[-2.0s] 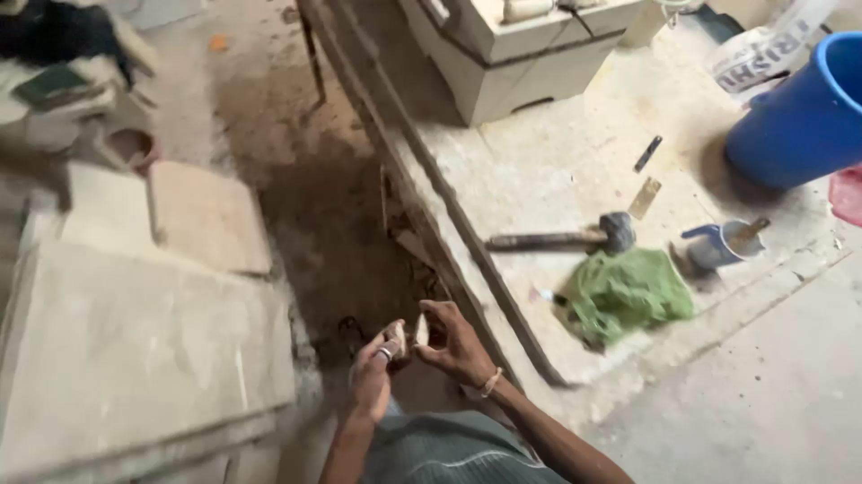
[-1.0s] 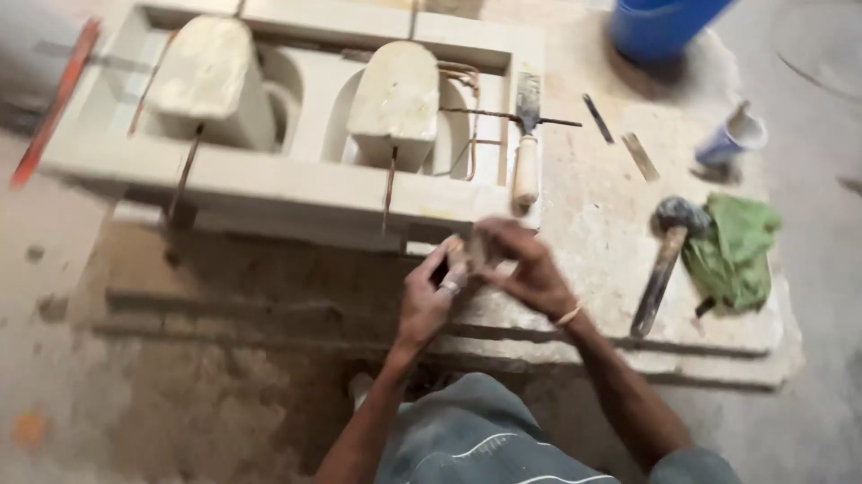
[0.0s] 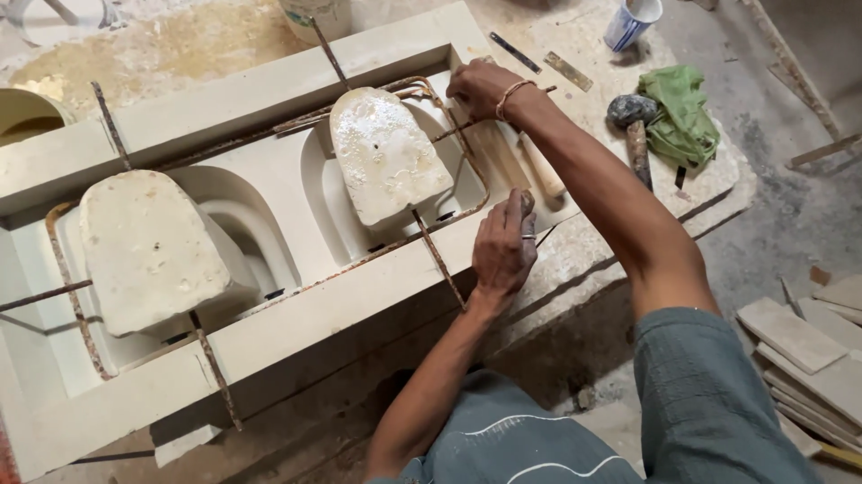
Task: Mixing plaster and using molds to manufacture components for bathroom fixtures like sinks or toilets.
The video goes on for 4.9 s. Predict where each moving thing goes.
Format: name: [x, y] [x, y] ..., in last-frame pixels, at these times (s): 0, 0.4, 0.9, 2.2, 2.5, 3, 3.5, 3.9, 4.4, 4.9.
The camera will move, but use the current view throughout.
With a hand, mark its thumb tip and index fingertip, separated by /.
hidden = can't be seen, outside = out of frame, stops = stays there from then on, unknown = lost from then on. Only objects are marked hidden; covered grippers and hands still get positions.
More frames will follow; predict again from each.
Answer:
small plaster spacer piece: [462, 108] hidden hidden [483, 125] stops
small plaster spacer piece: [527, 203] [526, 203] [527, 208] [471, 268] [270, 384] outside [5, 268] [17, 279] [12, 295] [30, 292]
left hand: [532, 216]/[515, 188] [531, 217]/[515, 186] [530, 218]/[515, 187] [487, 244]/[454, 224] [325, 306]/[274, 294] [33, 414]/[14, 399] [74, 403]/[42, 386] [84, 396]/[44, 377] [77, 392]/[42, 374] [90, 392]/[61, 370]
right hand: [466, 103]/[452, 99] [475, 119]/[473, 118] [492, 139]/[462, 112] [489, 217]/[476, 195] [314, 283]/[288, 248] [8, 223]/outside [57, 226]/[45, 223] [70, 241]/[68, 241] [78, 253]/[72, 256] [88, 250]/[83, 254]

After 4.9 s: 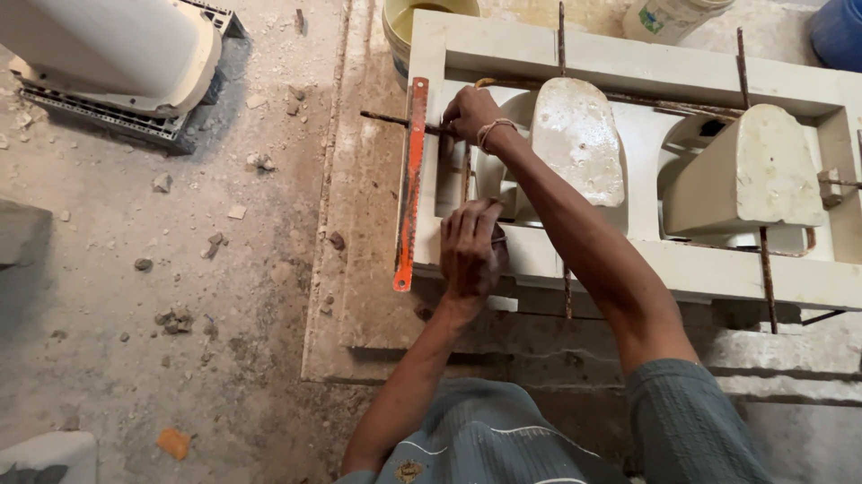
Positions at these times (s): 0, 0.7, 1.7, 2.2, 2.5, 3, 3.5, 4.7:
small plaster spacer piece: [446, 133] [445, 141] [431, 145] stops
left hand: [492, 228]/[497, 201] [491, 232]/[496, 206] [482, 228]/[486, 205] [486, 297]/[499, 281] [298, 387]/[301, 362] [100, 341]/[103, 329] [144, 212]/[155, 201] outside
right hand: [457, 123]/[451, 124] [453, 128]/[444, 127] [455, 110]/[456, 106] [514, 230]/[512, 225] [475, 270]/[470, 259] [454, 138]/[467, 150] [439, 125]/[450, 151] outside

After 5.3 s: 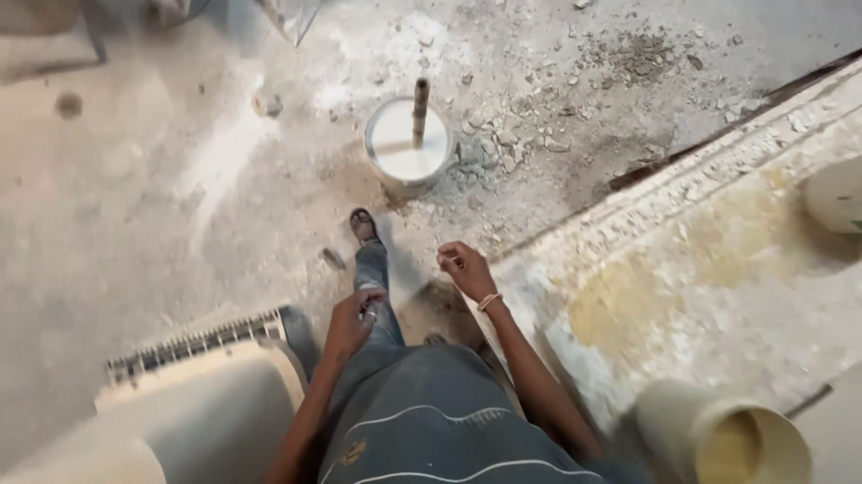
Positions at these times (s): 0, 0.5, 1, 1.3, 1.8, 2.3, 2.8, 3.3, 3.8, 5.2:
cream bucket of yellow liquid: [727, 437] [727, 437] [727, 437] [727, 437] [704, 463] [693, 470] [731, 389] [806, 272] [815, 267] hidden
metal stirring pipe: [420, 110] [420, 110] [420, 110] [420, 110] hidden hidden hidden hidden hidden [412, 161]
left hand: [371, 308]/[381, 291] [313, 155]/[322, 147] [392, 119]/[405, 117] [529, 166]/[549, 167] [710, 438]/[693, 415] [688, 412]/[682, 417] [706, 332]/[706, 331] [762, 224]/[765, 226] [709, 200]/[718, 202] [416, 148]/[420, 138]
right hand: [440, 256]/[440, 251] [417, 109]/[448, 84] [455, 177]/[467, 180] [606, 361]/[607, 379] outside [643, 470]/outside [693, 395]/[709, 429] [789, 294]/[809, 322] [796, 291]/[810, 319] [413, 168]/[416, 165]

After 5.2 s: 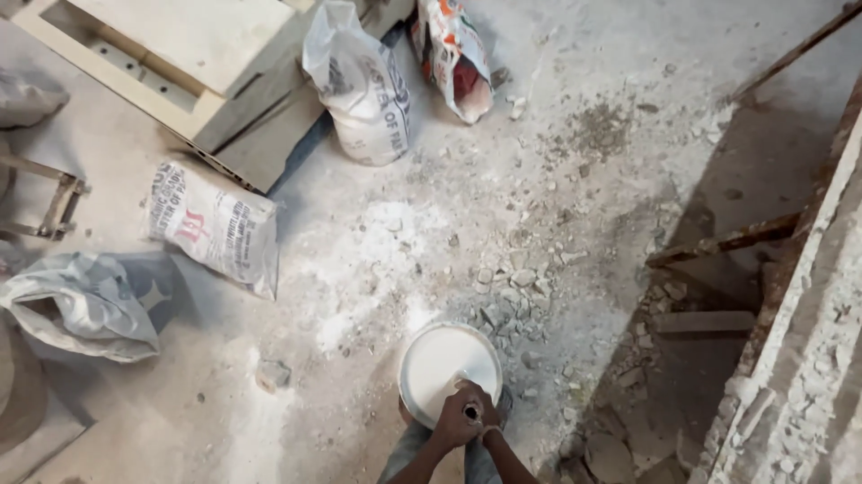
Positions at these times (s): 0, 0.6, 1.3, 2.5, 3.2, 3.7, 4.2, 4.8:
metal stirring pipe: [467, 401] [475, 407] [479, 390] [466, 394] [478, 375] [475, 389] [479, 367] [482, 393]
left hand: [480, 418]/[478, 402] [455, 453]/[456, 447] [478, 430]/[478, 423] [465, 432]/[462, 424] [465, 424]/[469, 416] [470, 426]/[471, 420] [461, 421]/[464, 416] [468, 436]/[469, 441]
right hand: [466, 392]/[464, 380] [437, 422]/[443, 399] [443, 411]/[445, 400] [440, 411]/[444, 394] [441, 389]/[446, 381] [445, 413]/[453, 390] [442, 383]/[452, 370] [451, 409]/[460, 396]

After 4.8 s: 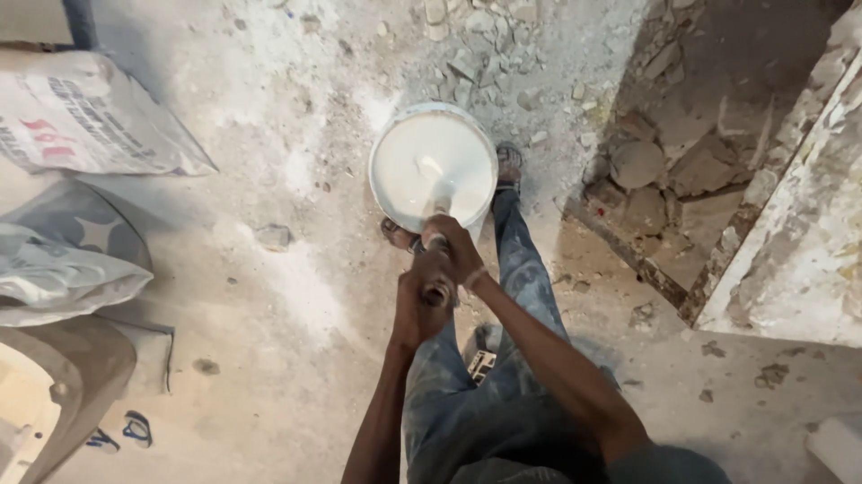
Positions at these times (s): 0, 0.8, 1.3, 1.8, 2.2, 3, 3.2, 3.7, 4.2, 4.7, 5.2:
metal stirring pipe: [438, 247] [426, 237] [429, 264] [430, 237] [446, 258] [431, 237] [438, 246] [413, 245] [439, 242] [408, 245] [433, 247]
left hand: [448, 286]/[449, 294] [444, 273]/[438, 269] [456, 337]/[440, 332] [448, 266]/[443, 255] [473, 312]/[470, 300] [447, 262]/[440, 253] [463, 286]/[454, 286] [433, 302]/[429, 293] [462, 281]/[458, 268] [426, 308]/[425, 295] [451, 278]/[450, 264]
right hand: [425, 249]/[429, 230] [417, 237]/[414, 221] [422, 260]/[423, 239] [423, 224]/[424, 223] [435, 257]/[433, 244] [426, 225]/[421, 216] [433, 235]/[431, 223] [408, 233]/[406, 223] [432, 240]/[431, 229] [405, 244]/[404, 228] [429, 250]/[425, 235]

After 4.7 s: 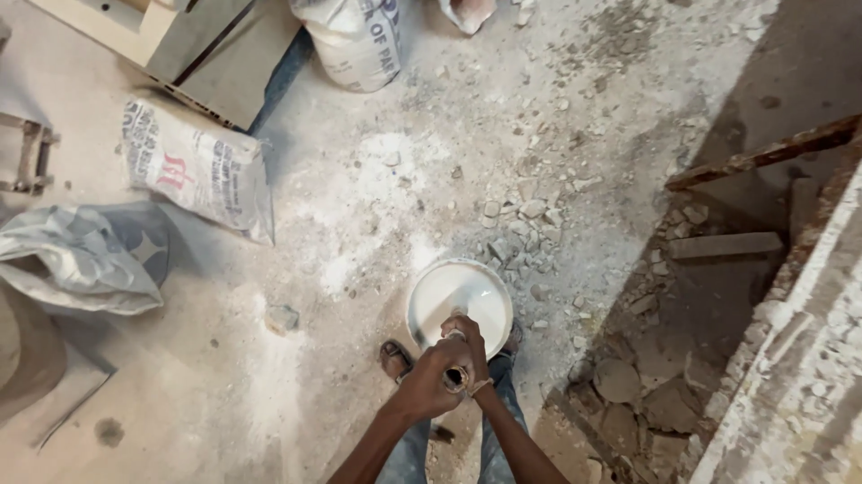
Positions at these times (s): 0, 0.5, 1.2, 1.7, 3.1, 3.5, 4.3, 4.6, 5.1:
metal stirring pipe: [455, 339] [455, 363] [442, 343] [466, 366] [460, 333] [457, 347] [449, 349] [449, 359] [460, 352]
left hand: [462, 387]/[467, 374] [466, 392]/[470, 378] [454, 384]/[457, 370] [475, 405]/[480, 387] [467, 369]/[480, 354] [470, 378]/[475, 367] [455, 389]/[460, 380] [461, 391]/[463, 381] [468, 402]/[474, 375]
right hand: [442, 345]/[448, 330] [446, 367]/[447, 353] [433, 350]/[438, 332] [454, 374]/[455, 352] [448, 336]/[452, 322] [443, 348]/[445, 337] [443, 341]/[442, 333] [445, 371]/[445, 355] [449, 360]/[459, 336]

